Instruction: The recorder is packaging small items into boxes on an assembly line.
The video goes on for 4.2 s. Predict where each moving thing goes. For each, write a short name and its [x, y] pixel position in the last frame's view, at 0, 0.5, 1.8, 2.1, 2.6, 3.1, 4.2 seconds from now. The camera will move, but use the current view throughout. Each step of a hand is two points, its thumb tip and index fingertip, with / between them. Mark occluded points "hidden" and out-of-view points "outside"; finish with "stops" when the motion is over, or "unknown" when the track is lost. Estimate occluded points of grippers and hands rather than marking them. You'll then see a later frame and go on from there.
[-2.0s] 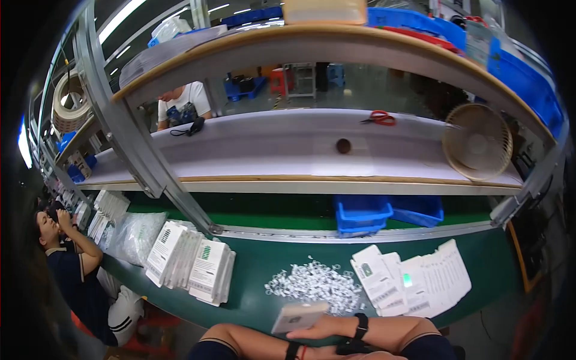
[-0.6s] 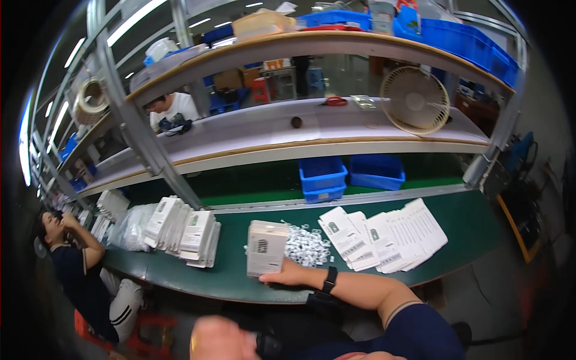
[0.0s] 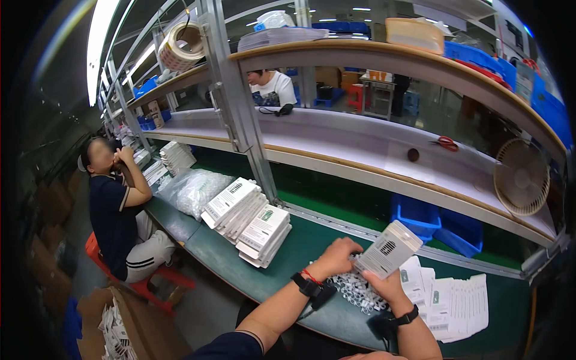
left hand: [358, 260]/[362, 252] [347, 229]/[344, 213] [359, 257]/[360, 255] [359, 265]/[360, 262] stops

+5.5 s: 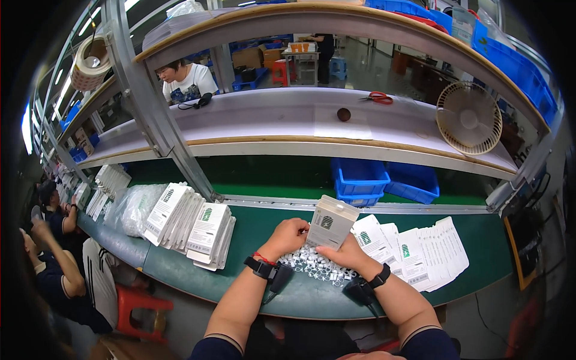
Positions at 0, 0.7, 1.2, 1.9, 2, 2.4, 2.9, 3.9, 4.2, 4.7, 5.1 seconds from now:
white packaging box with green logo: [331, 224] [341, 219] [342, 218] [342, 220] [344, 220] [337, 225] stops
right hand: [318, 251]/[317, 235] [327, 248]/[330, 231] [327, 246]/[330, 230] [327, 247]/[331, 231] [329, 246]/[332, 232] [321, 252]/[321, 238] stops

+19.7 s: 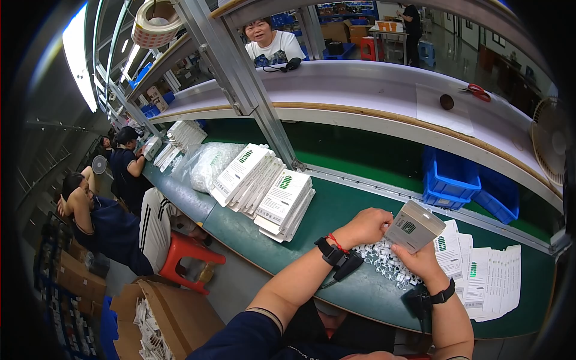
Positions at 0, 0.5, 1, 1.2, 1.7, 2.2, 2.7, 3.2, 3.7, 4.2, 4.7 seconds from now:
white packaging box with green logo: [414, 227] [416, 227] [417, 226] [424, 225] [429, 220] [431, 220] [431, 221] [434, 220] [424, 225] [412, 233] [414, 235]
left hand: [380, 229]/[388, 227] [382, 227]/[389, 226] [386, 231]/[392, 226] [390, 232]/[394, 228] [397, 229]/[396, 227] [399, 230]/[400, 221] [398, 231]/[400, 224] [398, 230]/[399, 225] [394, 229]/[394, 225] [383, 230]/[388, 224] [382, 229]/[386, 226]

